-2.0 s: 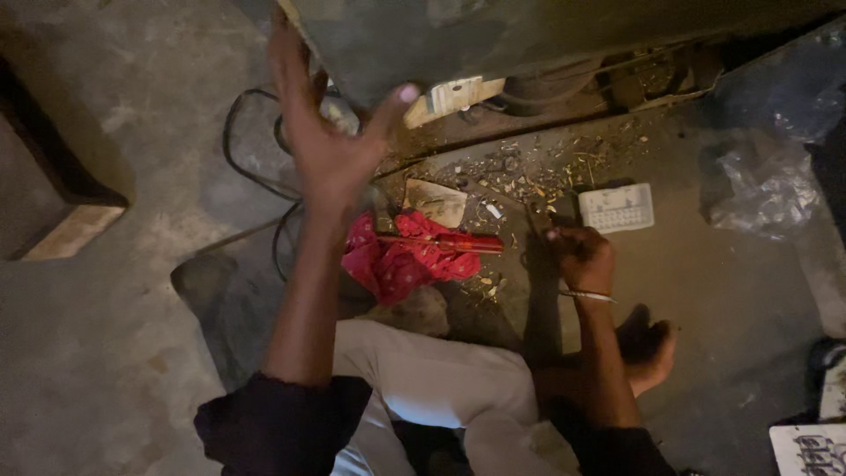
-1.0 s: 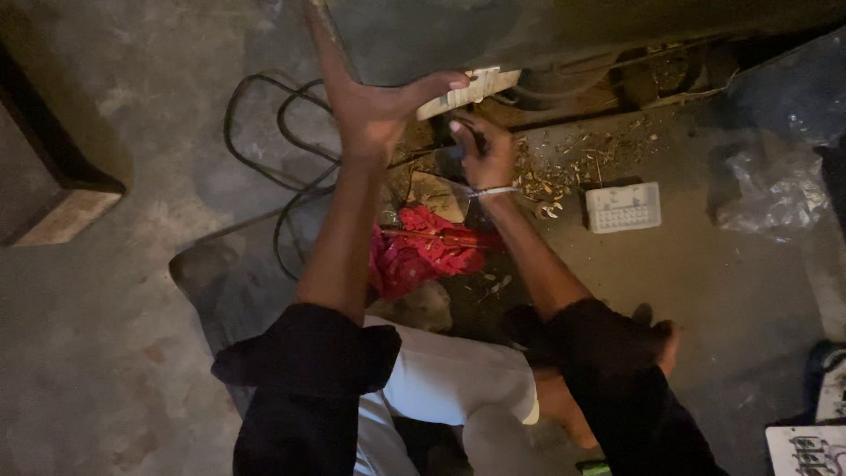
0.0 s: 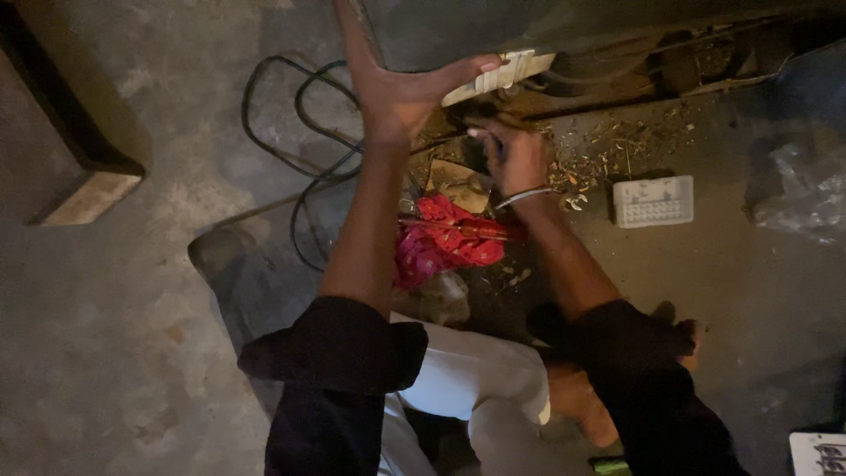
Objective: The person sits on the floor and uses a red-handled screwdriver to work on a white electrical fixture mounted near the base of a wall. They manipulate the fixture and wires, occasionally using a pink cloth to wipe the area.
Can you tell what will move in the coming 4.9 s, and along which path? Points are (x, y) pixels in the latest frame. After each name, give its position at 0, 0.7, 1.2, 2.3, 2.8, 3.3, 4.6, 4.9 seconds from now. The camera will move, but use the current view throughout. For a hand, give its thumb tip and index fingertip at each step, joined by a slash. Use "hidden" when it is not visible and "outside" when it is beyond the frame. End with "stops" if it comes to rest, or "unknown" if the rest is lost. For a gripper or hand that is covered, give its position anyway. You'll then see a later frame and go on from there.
rusty perforated metal strip: (484, 120) (492, 115) (485, 117) (472, 121) (474, 121) (472, 123) (475, 118) (465, 124)
right hand: (488, 138)/(475, 122) (497, 128)/(489, 111) (491, 129)/(482, 111) (491, 117)/(501, 121) (488, 115)/(494, 118) (489, 117)/(492, 120) (499, 108)/(499, 98) (484, 118)/(495, 115)

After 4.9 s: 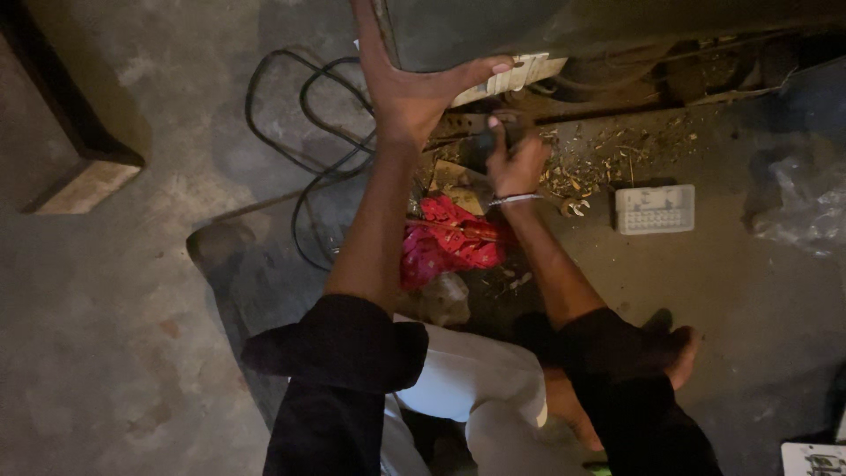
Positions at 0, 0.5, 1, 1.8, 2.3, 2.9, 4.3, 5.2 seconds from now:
right hand: (493, 120)/(503, 117) (497, 111)/(499, 112) (503, 127)/(508, 120) (494, 111)/(499, 108) (493, 117)/(501, 109) (493, 112)/(500, 109) (496, 100)/(501, 90) (484, 125)/(489, 111)

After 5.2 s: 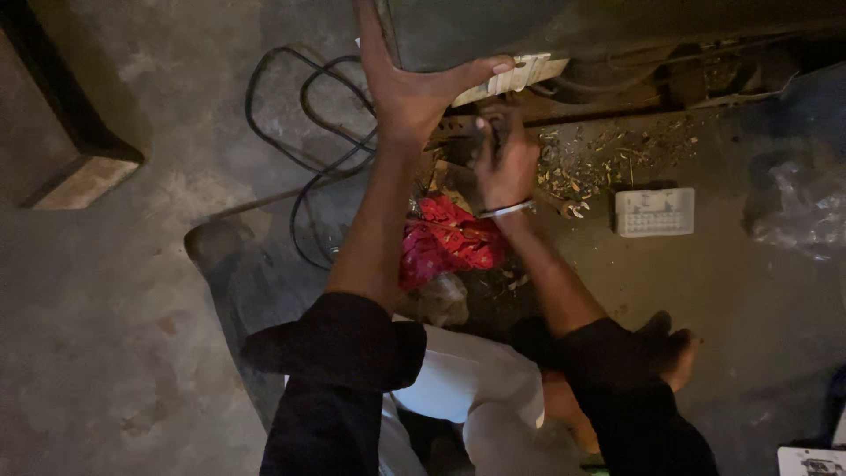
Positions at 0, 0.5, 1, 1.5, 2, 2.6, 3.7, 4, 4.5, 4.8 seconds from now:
rusty perforated metal strip: (465, 126) (469, 137) (461, 139) (446, 142) (465, 132) (463, 134) (462, 132) (463, 131) (462, 130) (458, 137)
right hand: (486, 125)/(492, 111) (492, 140)/(493, 132) (479, 137)/(473, 131) (468, 146)/(455, 132) (487, 136)/(483, 122) (489, 135)/(486, 124) (486, 135)/(483, 126) (483, 131)/(482, 126) (491, 132)/(486, 118) (485, 144)/(480, 132)

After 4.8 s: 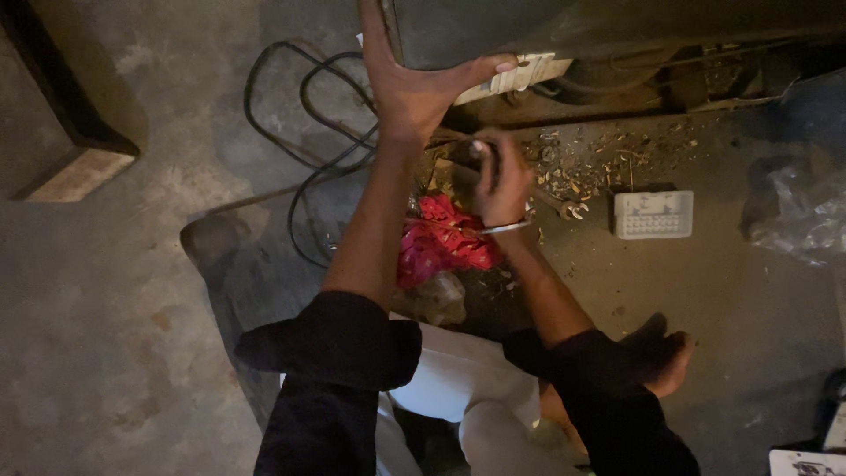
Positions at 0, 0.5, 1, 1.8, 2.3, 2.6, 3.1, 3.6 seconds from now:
rusty perforated metal strip: (463, 139) (472, 136) (462, 134) (464, 134) (483, 110) (475, 124) (482, 115) (500, 106)
right hand: (489, 146)/(485, 134) (495, 139)/(494, 130) (484, 138)/(480, 125) (490, 137)/(486, 125) (497, 117)/(484, 99) (493, 125)/(487, 116) (503, 120)/(489, 105) (510, 113)/(502, 97)

